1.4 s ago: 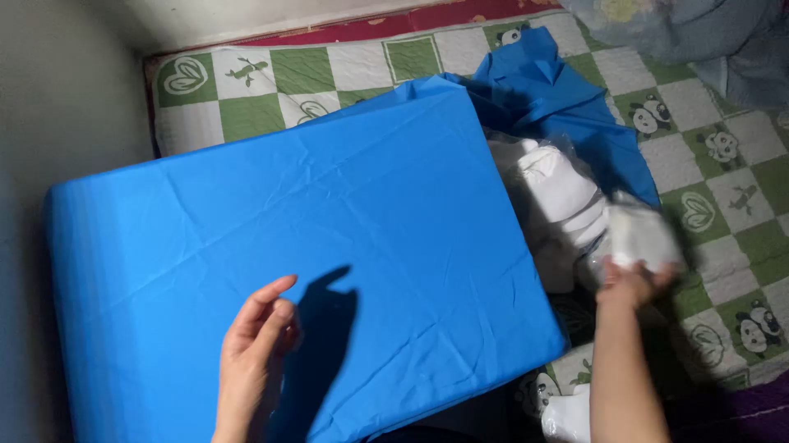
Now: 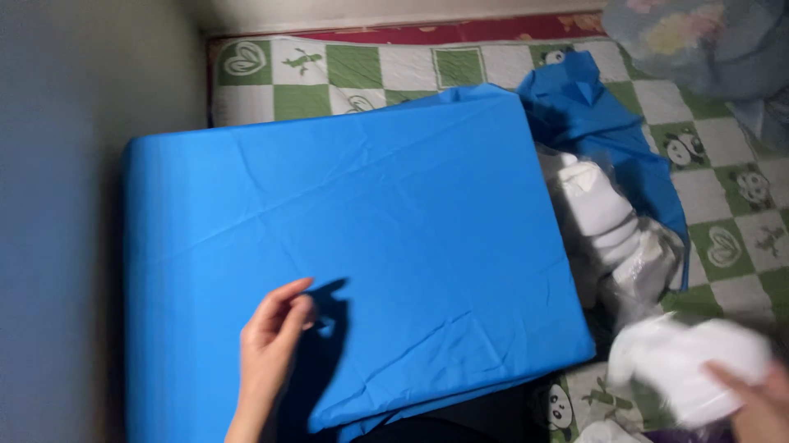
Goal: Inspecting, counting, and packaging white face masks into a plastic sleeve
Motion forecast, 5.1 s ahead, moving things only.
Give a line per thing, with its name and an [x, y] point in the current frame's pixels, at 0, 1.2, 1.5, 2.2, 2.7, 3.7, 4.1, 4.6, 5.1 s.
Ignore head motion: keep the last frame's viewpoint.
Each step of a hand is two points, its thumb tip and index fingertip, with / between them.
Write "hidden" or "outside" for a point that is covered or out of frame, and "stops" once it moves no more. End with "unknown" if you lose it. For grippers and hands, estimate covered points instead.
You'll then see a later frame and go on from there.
stack of white face masks: [697, 363] [365, 265] [448, 208] [469, 178] stops
clear plastic sleeve: hidden [208, 222] [227, 232] [175, 228] stops
white face mask: hidden hidden hidden hidden [482, 164] [376, 214] stops
left hand: [304, 307]/[309, 285] [153, 180]/[162, 169] [177, 178]/[146, 150] [325, 238]/[328, 220] [307, 235]/[311, 223] [318, 230]/[321, 223] [314, 230]/[318, 225] [323, 234]/[313, 219] [318, 233]/[311, 220]
right hand: [713, 374]/[730, 358] [401, 269]/[409, 225] [485, 199]/[487, 155] [499, 171]/[517, 140] [508, 168]/[511, 152] [412, 210]/[394, 200] [417, 212]/[396, 198] [495, 179]/[520, 143] [493, 184]/[524, 146]

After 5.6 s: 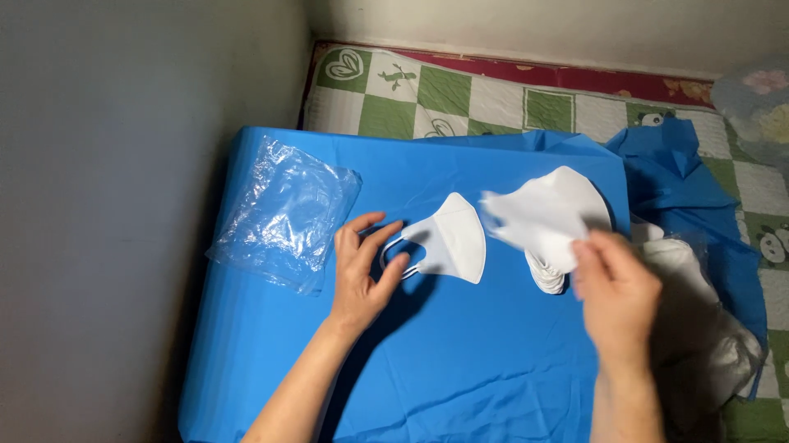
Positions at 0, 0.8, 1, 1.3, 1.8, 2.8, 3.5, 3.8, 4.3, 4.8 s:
white face mask: [540, 223] [450, 240] [450, 242] [450, 243] [450, 243] [450, 243] hidden hidden hidden hidden
white face mask: hidden hidden hidden hidden [577, 216] [559, 230] [454, 241] stops
left hand: [408, 257]/[400, 226] [391, 255]/[396, 236] [386, 254]/[394, 240] [397, 253]/[394, 235] [391, 247]/[387, 232] [384, 247]/[384, 231] [393, 255]/[395, 233] [387, 254]/[391, 236] [395, 253]/[391, 236] [395, 253]/[389, 233]
right hand: [576, 250]/[580, 235] [484, 252]/[473, 230] [485, 255]/[472, 240] [498, 261]/[487, 246] [581, 250]/[623, 222] [602, 245]/[611, 242] [489, 250]/[489, 224] [480, 245]/[476, 224] [488, 254]/[487, 234] [581, 241]/[615, 212]

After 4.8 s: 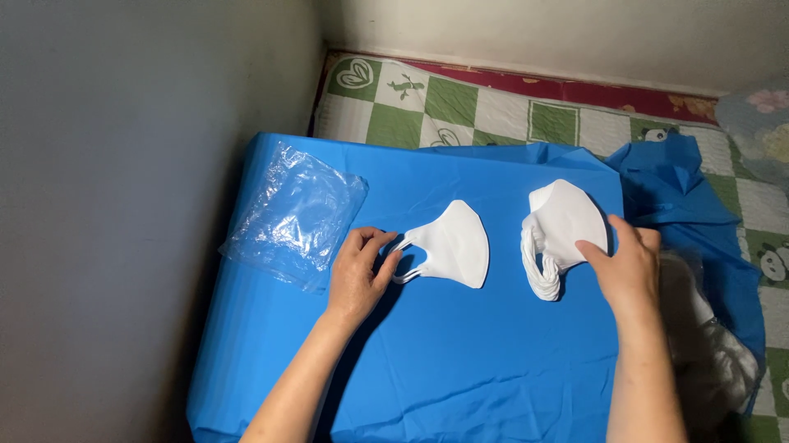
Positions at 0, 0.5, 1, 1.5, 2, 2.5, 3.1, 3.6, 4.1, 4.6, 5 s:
white face mask: [571, 223] [571, 226] [473, 244] [445, 245] [447, 245] [447, 245] [447, 245] hidden hidden hidden hidden
white face mask: hidden hidden hidden hidden hidden [569, 221] [569, 218] [490, 248] [457, 241] stops
left hand: [399, 254]/[393, 235] [397, 255]/[393, 236] [420, 273]/[405, 219] [388, 254]/[397, 236] [395, 255]/[396, 239] [398, 256]/[395, 238] [399, 257]/[397, 238] [409, 274]/[398, 223] [396, 254]/[396, 224] [393, 256]/[400, 233] [403, 250]/[398, 230]
right hand: [581, 247]/[615, 219] [599, 241]/[609, 233] [512, 263]/[517, 233] [477, 253]/[474, 229] [478, 259]/[473, 240] [572, 249]/[619, 215] [577, 247]/[605, 214] [534, 258]/[531, 244] [487, 254]/[496, 220] [479, 255]/[472, 237] [515, 245]/[520, 226]

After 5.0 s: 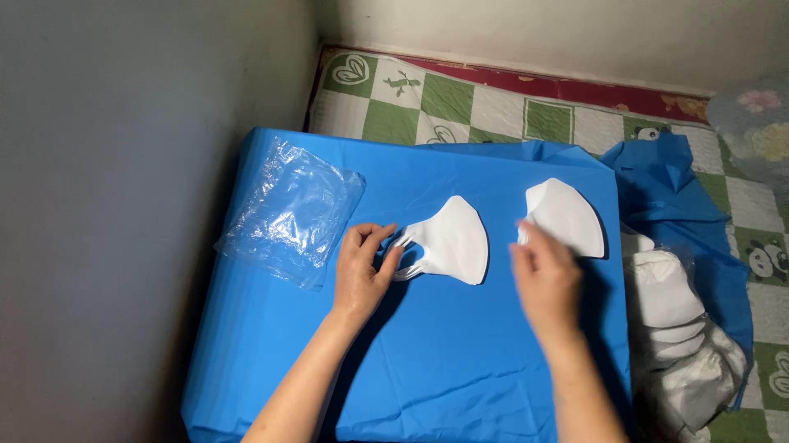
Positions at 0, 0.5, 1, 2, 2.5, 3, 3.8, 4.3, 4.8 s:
white face mask: hidden [568, 220] [567, 223] [454, 242] [449, 244] [451, 245] [451, 245] [451, 245] hidden
white face mask: hidden hidden hidden hidden hidden hidden [569, 223] [568, 224] [470, 240]
left hand: [401, 247]/[396, 226] [399, 249]/[393, 229] [399, 250]/[394, 229] [396, 253]/[401, 235] [392, 258]/[404, 240] [403, 255]/[399, 234] [400, 251]/[395, 233] [398, 251]/[394, 232] [426, 270]/[405, 221]
right hand: [512, 243]/[517, 224] [567, 244]/[605, 216] [589, 240]/[597, 224] [484, 252]/[482, 226] [481, 257]/[468, 239] [510, 251]/[515, 229] [562, 249]/[610, 218] [597, 239]/[605, 229] [505, 259]/[505, 237]

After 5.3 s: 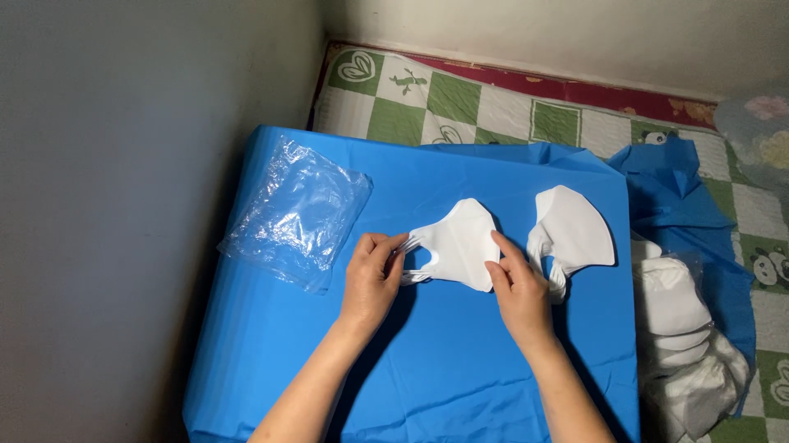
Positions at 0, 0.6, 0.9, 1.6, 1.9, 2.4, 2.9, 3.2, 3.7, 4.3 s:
white face mask: hidden hidden hidden [575, 227] [575, 226] [528, 243] [466, 246] stops
left hand: [401, 256]/[407, 237] [401, 254]/[408, 242] [410, 256]/[402, 234] [409, 254]/[401, 233] [408, 254]/[400, 233] [417, 267]/[409, 225] [403, 250]/[401, 220] [406, 255]/[408, 234] [400, 257]/[410, 241] [412, 257]/[404, 232]
right hand: [491, 262]/[493, 233] [485, 263]/[480, 242] [526, 249]/[532, 230] [574, 253]/[613, 224] [580, 251]/[609, 224] [571, 261]/[582, 239] [503, 260]/[509, 230] [491, 255]/[490, 231] [491, 257]/[480, 238] [591, 249]/[616, 224]

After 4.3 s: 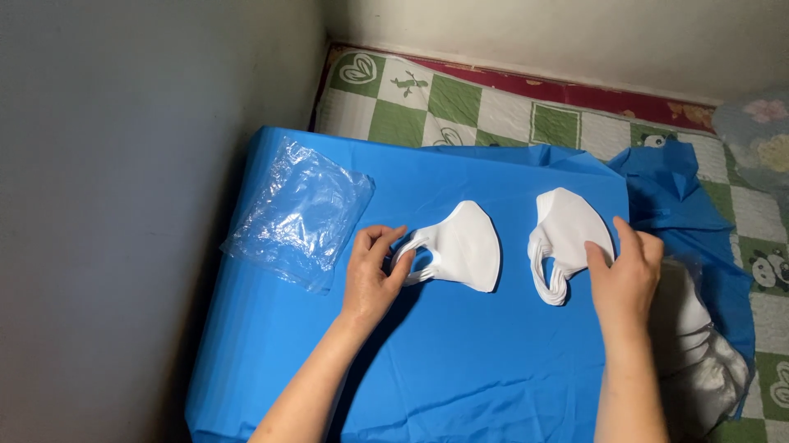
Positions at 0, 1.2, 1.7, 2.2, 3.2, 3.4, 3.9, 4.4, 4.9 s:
white face mask: [576, 229] [527, 242] [480, 241] [466, 243] [467, 246] [467, 246] [467, 246] hidden hidden
white face mask: hidden hidden hidden hidden [577, 230] [577, 230] [575, 230] [493, 251] [470, 243]
left hand: [413, 255]/[405, 230] [423, 269]/[413, 224] [410, 248]/[409, 223] [411, 258]/[412, 233] [413, 253]/[406, 229] [413, 254]/[406, 229] [412, 253]/[405, 229] [432, 288]/[424, 226] [406, 248]/[409, 227]
right hand: [591, 247]/[616, 222] [565, 265]/[573, 247] [512, 261]/[522, 230] [491, 260]/[485, 239] [581, 250]/[621, 219] [578, 250]/[616, 225] [590, 246]/[608, 234] [529, 274]/[532, 250] [505, 257]/[512, 228]

